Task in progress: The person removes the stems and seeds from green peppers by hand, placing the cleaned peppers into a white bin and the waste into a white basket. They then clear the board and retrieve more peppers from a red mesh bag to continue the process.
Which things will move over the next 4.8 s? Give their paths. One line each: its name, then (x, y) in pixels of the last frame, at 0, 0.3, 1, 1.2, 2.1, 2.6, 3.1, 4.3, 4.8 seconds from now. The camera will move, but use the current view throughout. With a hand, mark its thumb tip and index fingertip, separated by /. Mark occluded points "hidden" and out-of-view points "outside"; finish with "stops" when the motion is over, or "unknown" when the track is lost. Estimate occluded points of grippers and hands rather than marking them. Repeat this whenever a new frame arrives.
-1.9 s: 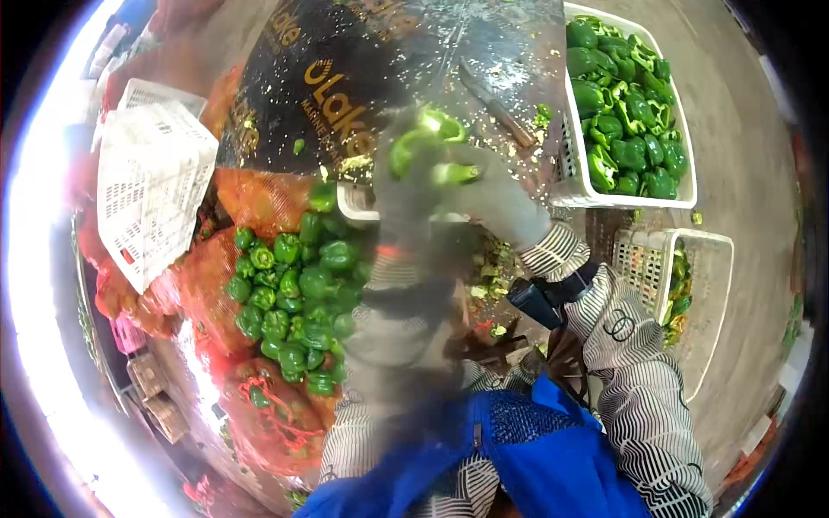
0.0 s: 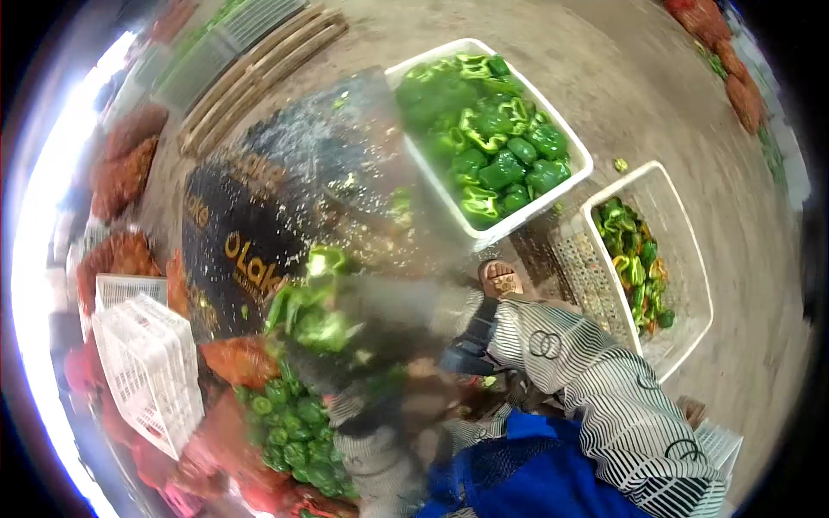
green pepper half: (308, 321) (457, 119) (504, 135) stops
green pepper half: (329, 263) (324, 266) (342, 266) (359, 260) (345, 274) (343, 260) (350, 257) (332, 235) (341, 263)
left hand: (307, 327)/(303, 308) (320, 265)/(296, 251) (331, 273)/(317, 255) (335, 267)/(322, 245) (318, 281)/(328, 266) (352, 288)/(338, 271) (330, 298)/(329, 265) (329, 295)/(327, 277) (337, 267)/(312, 259)
right hand: (351, 319)/(325, 294) (455, 128)/(474, 96) (373, 263)/(361, 239) (367, 274)/(349, 245) (358, 293)/(331, 253) (351, 272)/(328, 261) (345, 259)/(334, 249) (330, 243)/(328, 239) (354, 280)/(342, 249)

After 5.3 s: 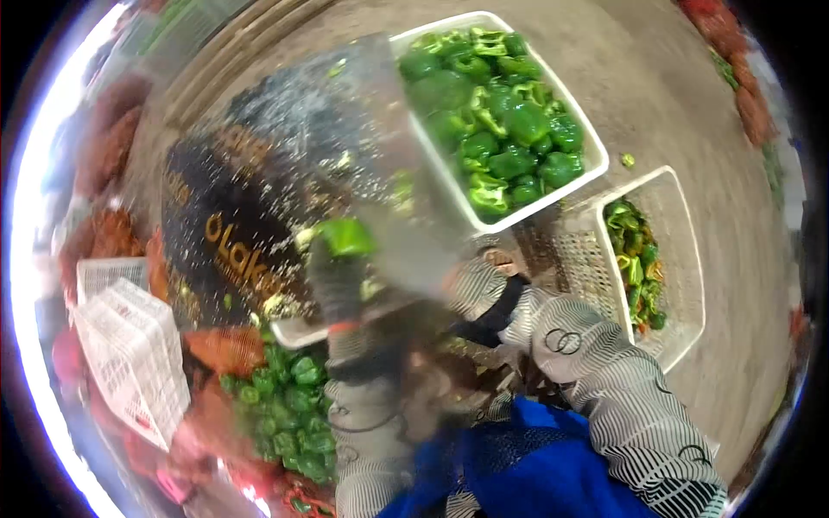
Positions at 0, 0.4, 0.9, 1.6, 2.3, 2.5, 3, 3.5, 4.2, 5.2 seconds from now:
knife with a brown handle: (359, 200) (359, 200) (359, 200) (364, 198) (325, 246) (323, 288) (328, 287) (351, 275) (383, 263) (333, 291)
green pepper half: (346, 237) (453, 93) hidden hidden hidden hidden hidden hidden hidden hidden
green bell pepper: hidden hidden hidden (280, 467) (271, 287) (273, 285) (285, 268) (263, 242) (251, 230) (251, 230)
green bell pepper: hidden hidden hidden hidden hidden hidden hidden hidden (237, 431) (291, 282)
left hand: (335, 239)/(333, 220) (339, 248)/(337, 240) (311, 354)/(293, 340) (287, 449)/(280, 450) (266, 278)/(264, 273) (261, 275)/(259, 273) (276, 273)/(262, 271) (256, 229)/(245, 226) (254, 429)/(245, 430) (273, 294)/(262, 284)
right hand: (383, 252)/(363, 215) (478, 117)/(480, 106) (463, 133)/(455, 107) (380, 239)/(369, 211) (325, 285)/(323, 261) (304, 322)/(298, 290) (325, 315)/(309, 292) (358, 309)/(343, 293) (371, 311)/(370, 279) (329, 322)/(319, 297)

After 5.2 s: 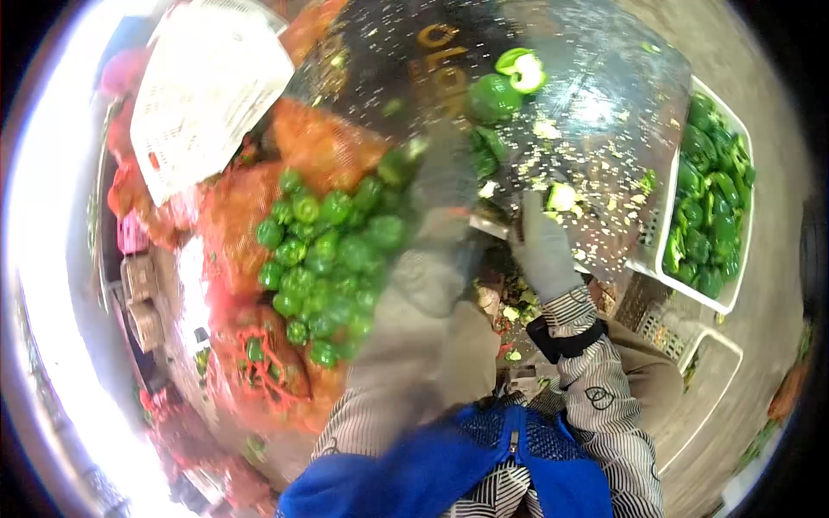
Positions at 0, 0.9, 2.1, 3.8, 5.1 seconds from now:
knife with a brown handle: (514, 197) (538, 184) hidden (555, 184) (558, 193)
green bell pepper: (483, 152) (521, 106) stops
green bell pepper: hidden (273, 200) (494, 160) (462, 110) (462, 110)
green bell pepper: hidden hidden (405, 167) hidden (515, 153)
left hand: (455, 145)/(452, 127) (318, 186)/(301, 183) (504, 186)/(459, 115) (406, 159)/(378, 140) (505, 178)/(491, 141)
right hand: (515, 226)/(528, 196) (539, 222)/(544, 200) (525, 239)/(534, 211) (556, 230)/(568, 209) (553, 226)/(567, 201)

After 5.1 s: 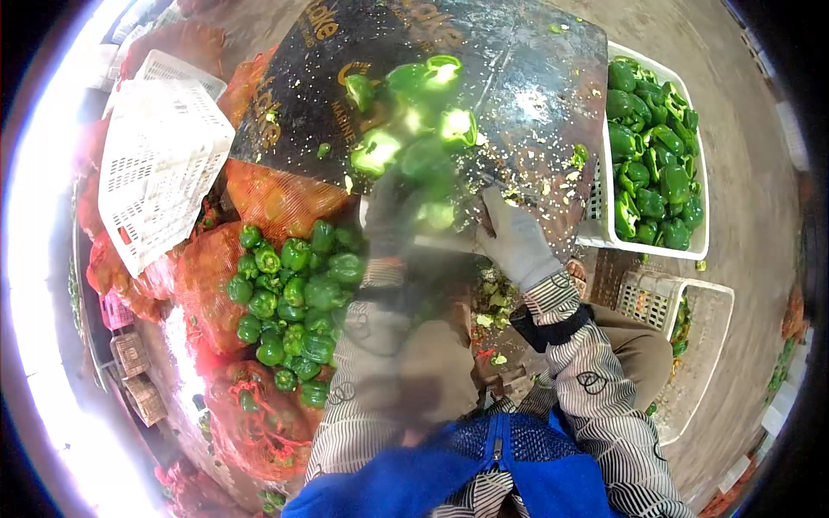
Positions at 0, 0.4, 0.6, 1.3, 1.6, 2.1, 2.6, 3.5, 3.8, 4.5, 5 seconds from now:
knife with a brown handle: (477, 192) hidden hidden hidden hidden hidden hidden (485, 249) (484, 213) (488, 196) hidden
green bell pepper: (426, 166) (424, 167) (425, 165) (449, 153) (445, 129) (474, 115) stops
green bell pepper: hidden hidden hidden hidden hidden hidden hidden (320, 269) (342, 210) (442, 159) (445, 152)
left hand: (428, 192)/(408, 161) (421, 187)/(399, 161) (426, 188)/(406, 161) (424, 148)/(390, 147) (417, 121)/(388, 120) (304, 168)/(322, 161) (364, 197)/(350, 183) (338, 294)/(309, 263) (368, 232)/(313, 185) (434, 162)/(405, 143) (437, 151)/(410, 147)
right hand: (479, 223)/(488, 197) (475, 208)/(483, 185) (478, 198)/(480, 177) (510, 251)/(511, 235) (506, 225)/(509, 193) (529, 244)/(532, 210) (592, 199)/(590, 162) (503, 277)/(500, 253) (484, 253)/(498, 214) (482, 221)/(492, 192) (483, 219)/(493, 199)

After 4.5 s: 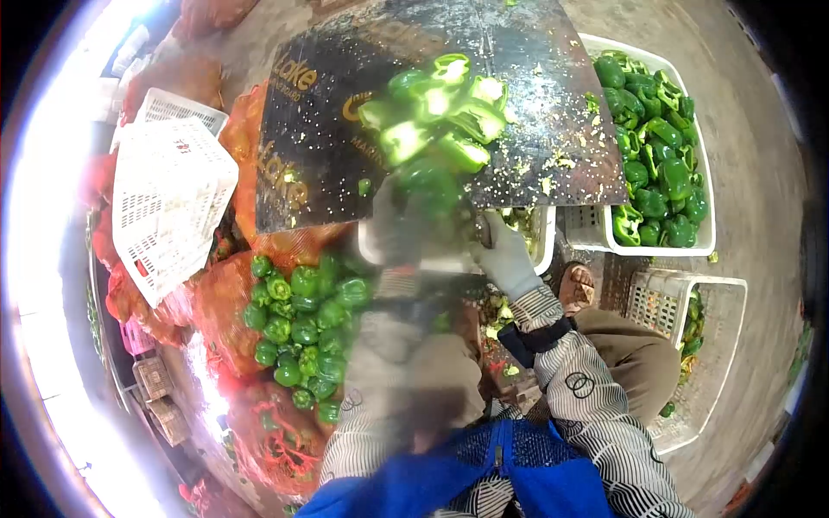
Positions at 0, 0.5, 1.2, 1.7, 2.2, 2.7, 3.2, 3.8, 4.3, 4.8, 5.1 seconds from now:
knife with a brown handle: (477, 218) hidden hidden hidden (532, 168) (556, 132) stops
green bell pepper: (429, 185) (429, 180) (447, 191) (456, 181) (438, 173) (411, 179) (385, 215) (479, 272) (423, 236) (507, 228) (517, 228)
left hand: (420, 189)/(392, 173) (420, 180)/(395, 177) (424, 168)/(401, 162) (467, 199)/(439, 196) (398, 175)/(395, 171) (358, 174)/(394, 146) (336, 200)/(375, 187) (518, 296)/(513, 266) (425, 227)/(400, 179) (509, 242)/(486, 188) (521, 253)/(532, 207)
right hand: (470, 244)/(479, 214) (472, 242)/(480, 221) (487, 249)/(488, 231) (485, 243)/(491, 224) (544, 207)/(552, 174) (474, 196)/(454, 154) (423, 242)/(405, 186) (483, 332)/(471, 298) (501, 265)/(500, 223) (539, 238)/(537, 209) (520, 235)/(520, 218)

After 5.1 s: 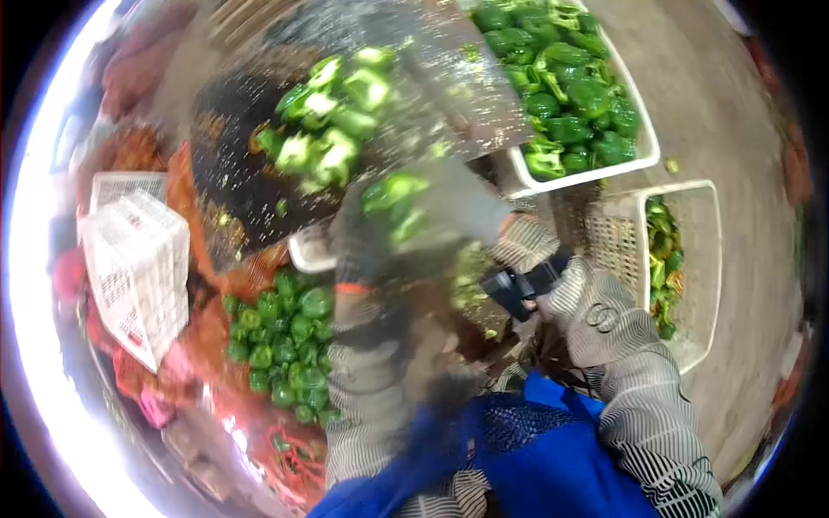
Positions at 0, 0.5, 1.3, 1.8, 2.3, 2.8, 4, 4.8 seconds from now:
green bell pepper: (395, 201) (377, 189) (382, 195) (377, 202) (348, 186) (653, 56) hidden hidden
green pepper half: (334, 158) (334, 158) (334, 158) (334, 158) (334, 158) (334, 158) (396, 189) (366, 204)
left hand: (400, 222)/(395, 176) (392, 202)/(366, 177) (376, 208)/(355, 173) (374, 205)/(350, 178) (338, 195)/(327, 171) (330, 155)/(308, 140) (399, 237)/(371, 196) (368, 236)/(366, 211)
right hand: (408, 205)/(403, 189) (401, 198)/(403, 188) (405, 207)/(405, 196) (397, 223)/(393, 203) (391, 228)/(386, 160) (635, 74)/(645, 52) (375, 233)/(352, 183) (357, 220)/(340, 209)

